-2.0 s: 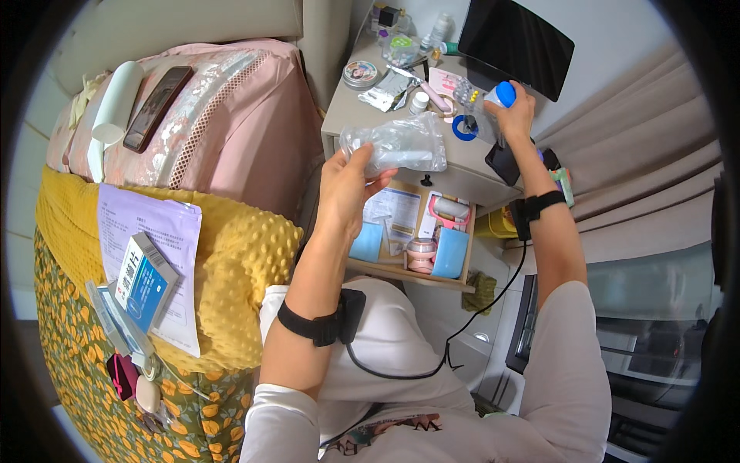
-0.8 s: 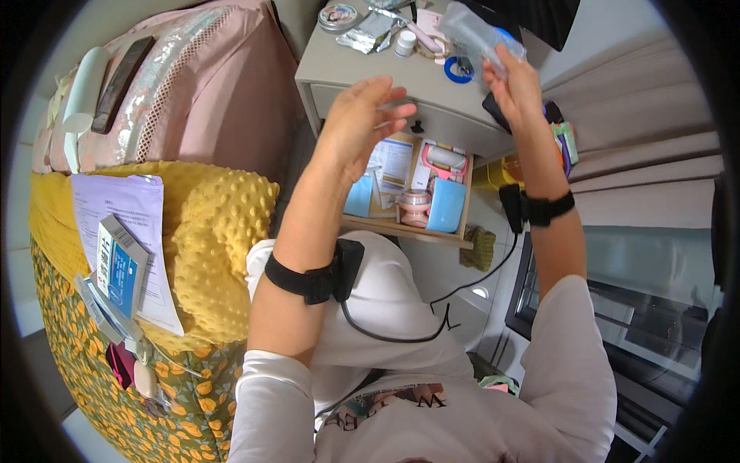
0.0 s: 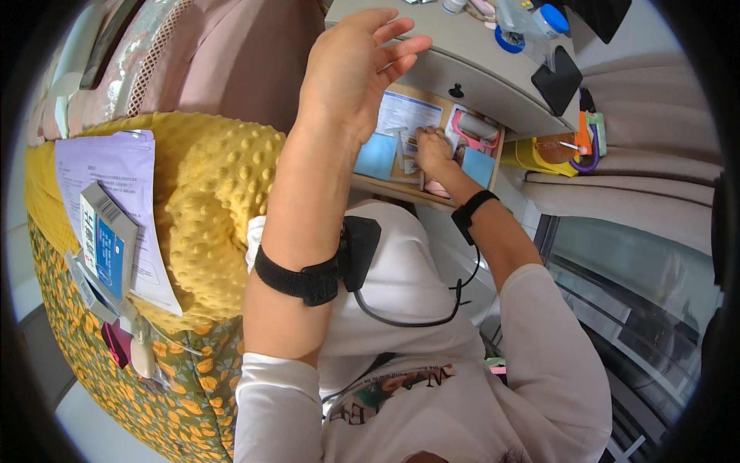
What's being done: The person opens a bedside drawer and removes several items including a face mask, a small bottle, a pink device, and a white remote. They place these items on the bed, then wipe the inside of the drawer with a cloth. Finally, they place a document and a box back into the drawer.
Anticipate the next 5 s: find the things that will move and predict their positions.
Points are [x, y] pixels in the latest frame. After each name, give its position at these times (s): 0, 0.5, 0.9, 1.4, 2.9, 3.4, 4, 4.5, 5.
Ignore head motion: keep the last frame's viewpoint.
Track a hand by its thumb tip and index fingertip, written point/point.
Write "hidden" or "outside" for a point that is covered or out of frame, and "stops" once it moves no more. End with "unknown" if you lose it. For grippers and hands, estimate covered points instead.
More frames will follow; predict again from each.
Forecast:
slim gold tube: [423, 133] [434, 119] [493, 53] [494, 47] stops
white razor-like stick: [400, 148] [400, 148] [400, 148] [401, 138] [447, 22] [453, 34] stops
blue face mask packet: [478, 168] [478, 168] [478, 168] [478, 168] [478, 168] [468, 185] [449, 162] [382, 162] [406, 141]
blue face mask packet: [376, 156] [376, 156] [376, 156] [376, 156] [376, 156] [376, 156] [376, 156] [376, 156] [393, 133]
right hand: [421, 152]/[419, 134] [432, 129]/[436, 116] [494, 60]/[498, 40] [405, 143]/[404, 124] [464, 42]/[467, 25] [471, 168]/[461, 147] [466, 156]/[464, 141] [377, 156]/[384, 140] [418, 146]/[419, 134]

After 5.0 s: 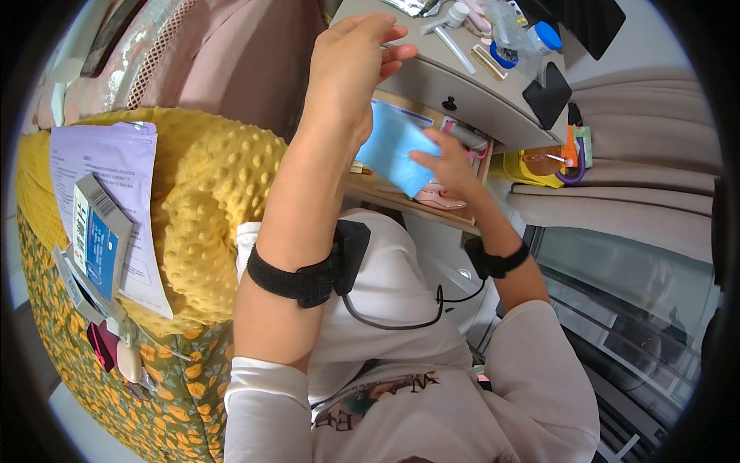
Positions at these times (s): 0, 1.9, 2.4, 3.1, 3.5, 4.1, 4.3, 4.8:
blue face mask packet: [401, 150] [491, 20] stops
blue face mask packet: [387, 142] [518, 48] stops
small spray vial with black nozzle: hidden hidden [355, 156] [421, 136] [451, 134] [444, 132] [440, 135] [446, 129]
small black cap: hidden hidden hidden [416, 108] [446, 108] [436, 108] [432, 111] [438, 115]
left hand: [383, 20]/[392, 22] [403, 11]/[407, 17] [407, 11]/[411, 18] [431, 82]/[405, 88] [461, 88]/[432, 105] [455, 76]/[414, 96] [452, 73]/[410, 95] [463, 74]/[408, 100]
right hand: [410, 156]/[412, 144] [353, 176]/[362, 152] [351, 161]/[357, 147] [417, 124]/[403, 129] [460, 119]/[430, 135] [458, 117]/[435, 136] [454, 118]/[431, 138] [456, 126]/[436, 143]

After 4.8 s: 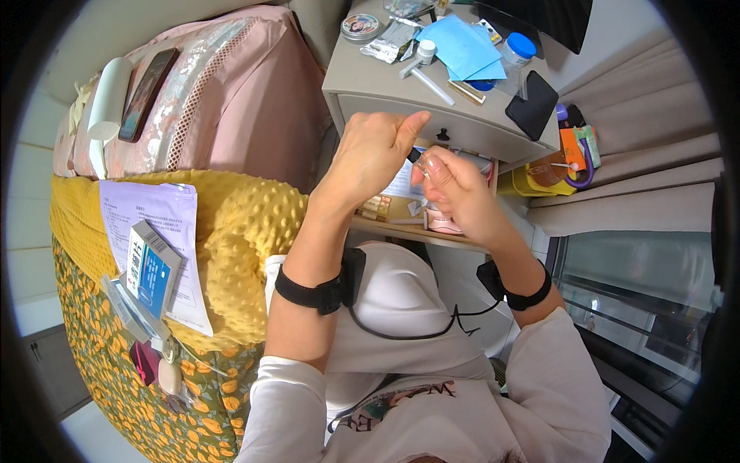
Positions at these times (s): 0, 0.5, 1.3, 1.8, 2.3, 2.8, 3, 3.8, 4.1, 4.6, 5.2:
small spray vial with black nozzle: [422, 164] [444, 184] [445, 162] [452, 163] [452, 133] [463, 131] [468, 127] [462, 133] [465, 148] [450, 141] [394, 96]
left hand: [427, 114]/[389, 145] [449, 133]/[425, 160] [442, 114]/[426, 147] [441, 112]/[424, 146] [456, 126]/[445, 133] [462, 126]/[467, 155] [467, 125]/[471, 158] [465, 145]/[454, 150] [467, 154]/[451, 146] [451, 153]/[442, 155] [378, 94]/[410, 93]
right hand: [428, 161]/[417, 178] [445, 160]/[438, 194] [443, 168]/[448, 159] [448, 167]/[453, 157] [458, 150]/[447, 139] [473, 121]/[441, 112] [483, 115]/[456, 130] [488, 108]/[469, 122] [476, 121]/[464, 145] [544, 114]/[541, 149] [408, 152]/[419, 121]

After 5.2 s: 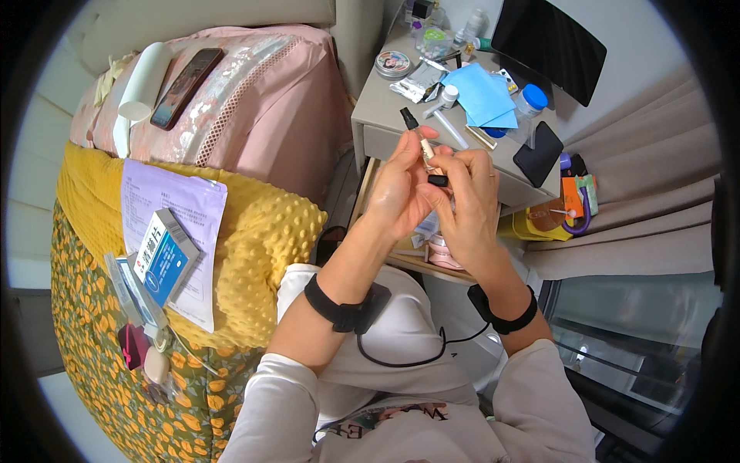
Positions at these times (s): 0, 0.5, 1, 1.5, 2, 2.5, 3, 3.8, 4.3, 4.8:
small spray vial with black nozzle: [420, 135] [445, 154] [484, 129] [449, 90] [190, 191] [161, 205] [175, 140] [194, 115] [266, 90] hidden
small black cap: [437, 179] [429, 194] [436, 200] [430, 191] [425, 183] [419, 174] [422, 173] hidden hidden hidden
left hand: [406, 132]/[434, 135] [429, 136]/[458, 164] [453, 151]/[469, 180] [420, 148]/[451, 163] [386, 116]/[433, 160] [383, 109]/[431, 164] [392, 109]/[438, 165] [397, 120]/[423, 138] [387, 140]/[391, 143] [429, 127]/[431, 128]
right hand: [426, 187]/[439, 161] [454, 141]/[438, 128] [481, 114]/[490, 90] [477, 51]/[431, 100] [167, 132]/[211, 221] [145, 164]/[177, 227] [164, 107]/[179, 159] [187, 78]/[194, 131] [282, 57]/[262, 130] unknown

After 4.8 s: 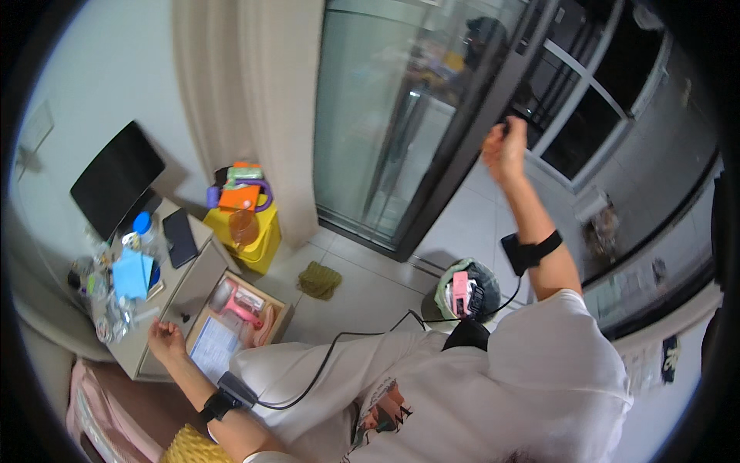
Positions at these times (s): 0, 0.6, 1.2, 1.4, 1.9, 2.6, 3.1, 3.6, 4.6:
small spray vial with black nozzle: [504, 131] [439, 143] [381, 157] [366, 161] [168, 303] [168, 319] [162, 328] [139, 366] [156, 407]
small black cap: hidden hidden hidden hidden [152, 325] [166, 326] [159, 330] [128, 379] [149, 420]
left hand: [152, 319]/[154, 316] [145, 334]/[145, 327] [145, 320]/[148, 310] [144, 318]/[147, 309] [140, 321]/[144, 319] [140, 321]/[168, 334] [136, 325]/[160, 336] [123, 374]/[132, 367] [142, 425]/[144, 410]
right hand: [509, 116]/[499, 137] [597, 184]/[585, 182] [495, 154]/[496, 162] [370, 153]/[366, 151] [174, 307]/[166, 299] [171, 323]/[166, 316] [162, 330]/[171, 332] [141, 373]/[137, 362] unknown

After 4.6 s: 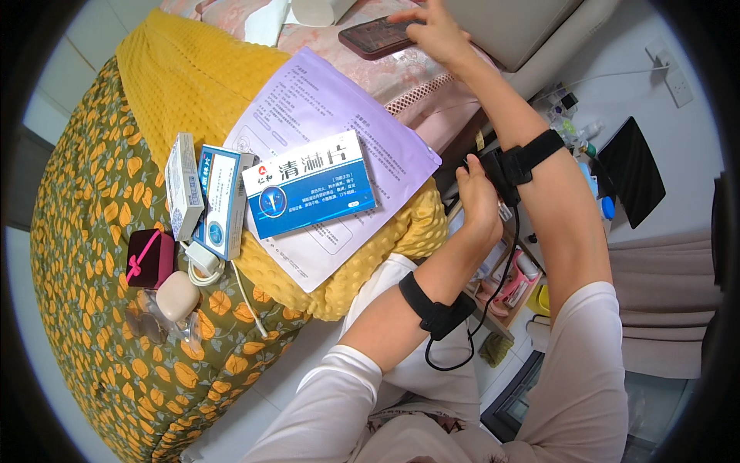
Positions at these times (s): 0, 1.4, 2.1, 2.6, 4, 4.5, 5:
small spray vial with black nozzle: [486, 189] [489, 192] [491, 192] [491, 192] [537, 165] [433, 104] [299, 105]
small black cap: [466, 164] [463, 162] [464, 163] [463, 162] [539, 148] [409, 91] [276, 105]
left hand: [462, 150]/[478, 164] [465, 152]/[478, 168] [467, 153]/[479, 169] [464, 152]/[476, 167] [507, 162]/[519, 170] [488, 146]/[508, 160] [532, 163]/[520, 163]
right hand: [409, 32]/[409, 3] [421, 59]/[395, 18] [436, 52]/[451, 16] [400, 52]/[438, 10] [531, 187]/[528, 182] [460, 135]/[462, 126] [329, 114]/[340, 102]

